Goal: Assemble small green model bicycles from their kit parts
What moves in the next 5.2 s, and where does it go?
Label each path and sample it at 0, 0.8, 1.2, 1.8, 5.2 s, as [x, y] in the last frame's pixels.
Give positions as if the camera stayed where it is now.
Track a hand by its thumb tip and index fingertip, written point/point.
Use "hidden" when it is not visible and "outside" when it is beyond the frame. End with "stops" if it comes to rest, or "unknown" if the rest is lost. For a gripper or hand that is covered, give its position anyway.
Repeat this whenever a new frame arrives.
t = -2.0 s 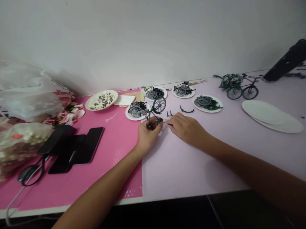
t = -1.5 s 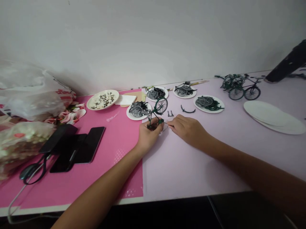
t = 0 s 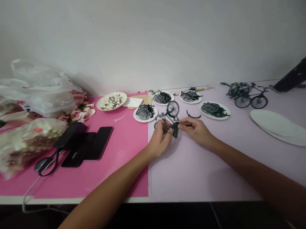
green model bicycle: [168, 119] [174, 120] [171, 123] [170, 123] [173, 118]
small black screwdriver: [186, 124] [196, 118] hidden hidden [193, 120]
left hand: [173, 130]/[170, 128] [130, 132]/[127, 140] [110, 138]/[107, 146] [109, 139]/[102, 140] [126, 96]/[135, 101]
right hand: [177, 126]/[178, 125] [182, 124]/[187, 126] [179, 127]/[184, 129] [179, 127]/[184, 130] [182, 121]/[185, 123]

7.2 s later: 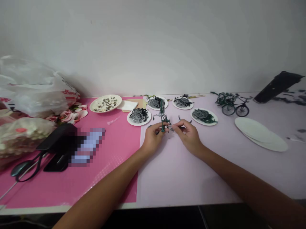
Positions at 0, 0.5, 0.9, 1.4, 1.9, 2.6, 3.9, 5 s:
right hand: [173, 126]/[175, 129] [173, 126]/[175, 130] [173, 126]/[175, 130] [177, 124]/[175, 125] [174, 126]/[175, 123] [178, 124]/[175, 124] [175, 127]/[175, 122] [174, 128]/[174, 122]

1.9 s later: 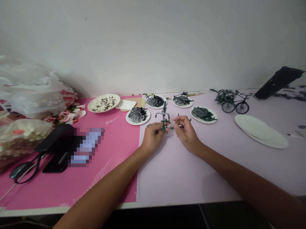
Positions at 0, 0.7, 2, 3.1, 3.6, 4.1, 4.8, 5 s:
small black screwdriver: [178, 127] [176, 128] [178, 128] [178, 127] [188, 119] [182, 122] [180, 122] [179, 122]
left hand: [168, 129]/[170, 128] [169, 129]/[171, 126] [169, 130]/[170, 127] [165, 130]/[169, 128] [167, 129]/[168, 125] [167, 129]/[168, 123] [166, 126]/[168, 121] [166, 126]/[167, 124]
right hand: [174, 125]/[175, 122] [177, 123]/[175, 123] [175, 126]/[175, 121] [174, 126]/[173, 121] [183, 117]/[183, 114] [179, 123]/[179, 123] [173, 128]/[174, 128] [174, 128]/[176, 129]

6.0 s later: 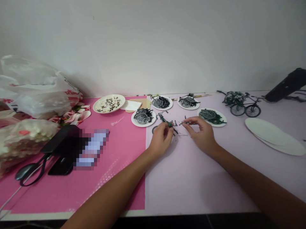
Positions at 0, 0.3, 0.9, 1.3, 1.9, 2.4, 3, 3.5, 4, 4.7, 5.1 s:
left hand: [172, 128]/[173, 130] [173, 130]/[172, 133] [174, 131]/[170, 136] [174, 132]/[171, 136] [173, 133]/[172, 137] [174, 131]/[174, 136] [171, 128]/[174, 130] [169, 124]/[170, 133] [174, 125]/[178, 131] [171, 124]/[174, 131] [169, 122]/[170, 133]
right hand: [184, 125]/[184, 123] [184, 126]/[184, 126] [181, 129]/[179, 129] [181, 130]/[177, 130] [180, 133]/[175, 135] [180, 132]/[176, 129] [189, 123]/[190, 123] [186, 122]/[184, 123] [175, 132]/[177, 131] [177, 131]/[176, 133] [177, 132]/[176, 135]

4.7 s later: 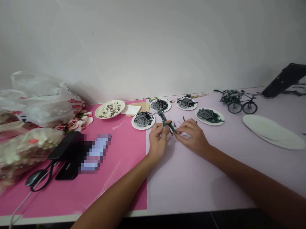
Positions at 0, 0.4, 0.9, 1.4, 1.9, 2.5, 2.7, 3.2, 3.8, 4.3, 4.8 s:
left hand: [168, 125]/[172, 132] [166, 124]/[169, 134] [166, 123]/[168, 137] [169, 126]/[171, 140] [168, 125]/[169, 139] [166, 123]/[171, 129] [166, 124]/[170, 130] [166, 125]/[170, 133] [166, 126]/[169, 135] [167, 126]/[170, 134] [166, 126]/[170, 133]
right hand: [176, 132]/[175, 134] [175, 133]/[175, 135] [175, 133]/[174, 135] [175, 133]/[177, 137] [176, 133]/[178, 138] [175, 134]/[177, 138] [175, 135]/[177, 139] [174, 138]/[177, 143] [174, 137]/[176, 141] [173, 136]/[176, 140] [181, 128]/[181, 130]

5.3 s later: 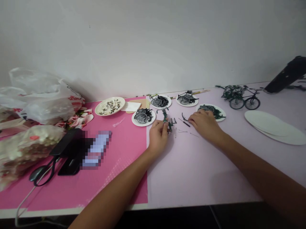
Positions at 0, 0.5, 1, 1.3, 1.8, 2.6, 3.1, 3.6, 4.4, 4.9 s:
curved green mudguard: [186, 119] [176, 129] [175, 131] [172, 131] [173, 131] [179, 129] [177, 128] [177, 128] [172, 131] [168, 132]
left hand: [167, 122]/[170, 133] [168, 123]/[170, 133] [172, 126]/[176, 126] [173, 126]/[175, 124] [173, 126]/[176, 125] [176, 126]/[175, 128] [174, 125]/[172, 126] [174, 125]/[171, 127] [174, 125]/[171, 127] [172, 124]/[174, 123]
right hand: [188, 119]/[189, 122] [189, 124]/[179, 130] [184, 126]/[176, 131] [179, 129]/[175, 129] [180, 126]/[179, 130] [179, 128]/[179, 127] [179, 128]/[176, 126] [179, 126]/[178, 127] [176, 131]/[175, 129] [175, 135]/[173, 126]

